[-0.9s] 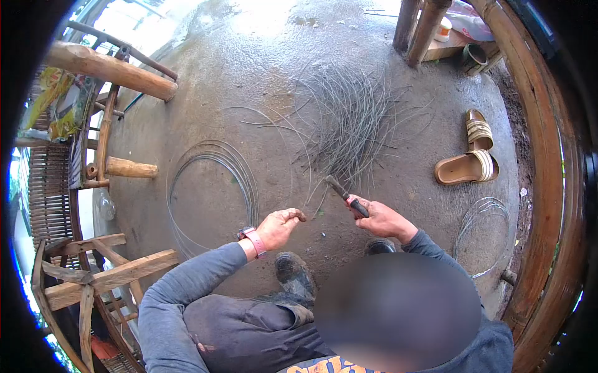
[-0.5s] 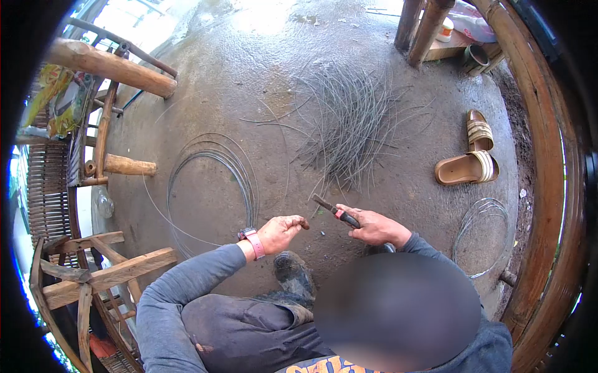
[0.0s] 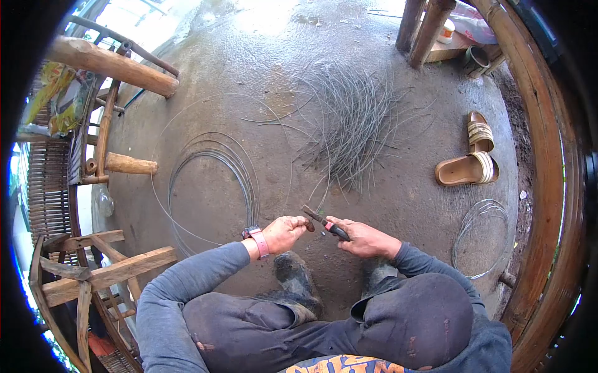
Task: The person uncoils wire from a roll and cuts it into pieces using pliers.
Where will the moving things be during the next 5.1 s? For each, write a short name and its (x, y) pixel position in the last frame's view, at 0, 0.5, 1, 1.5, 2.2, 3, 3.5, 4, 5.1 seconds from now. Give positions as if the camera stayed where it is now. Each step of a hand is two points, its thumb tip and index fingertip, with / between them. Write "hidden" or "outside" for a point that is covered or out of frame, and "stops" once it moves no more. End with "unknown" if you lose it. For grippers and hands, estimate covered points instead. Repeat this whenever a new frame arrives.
pliers with black and red handles: (326, 224) (334, 210) (338, 199) (336, 205) (386, 144) (334, 198) (330, 199) (328, 200) (340, 195)
left hand: (303, 230)/(310, 231) (310, 213)/(320, 213) (314, 204)/(323, 206) (314, 191)/(317, 200) (292, 207)/(297, 205) (303, 198)/(308, 196) (311, 201)/(309, 202) (314, 198)/(310, 199) (316, 186)/(316, 187)
right hand: (343, 244)/(328, 217) (347, 235)/(337, 222) (348, 223)/(343, 211) (346, 229)/(336, 202) (389, 168)/(388, 143) (341, 223)/(336, 198) (339, 222)/(334, 197) (336, 226)/(330, 204) (345, 222)/(337, 204)

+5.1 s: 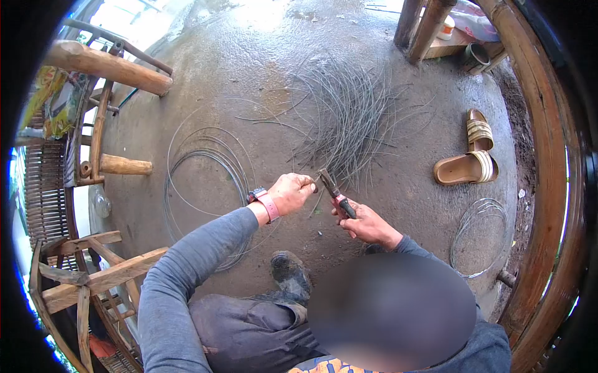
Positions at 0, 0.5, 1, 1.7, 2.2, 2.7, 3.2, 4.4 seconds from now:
pliers with black and red handles: (337, 195) (339, 190) (324, 213) (351, 180) (377, 155) (326, 199) stops
left hand: (312, 187)/(312, 188) (317, 187)/(320, 192) (307, 170)/(313, 175) (299, 197)/(297, 192) (265, 188)/(269, 184) (288, 188)/(290, 185) (302, 195)/(302, 192) (299, 198)/(298, 195)
right hand: (342, 223)/(334, 205) (345, 216)/(338, 195) (338, 240)/(325, 221) (358, 204)/(350, 183) (377, 181)/(372, 163) (332, 226)/(329, 195) (327, 224)/(326, 193) (336, 222)/(336, 217)

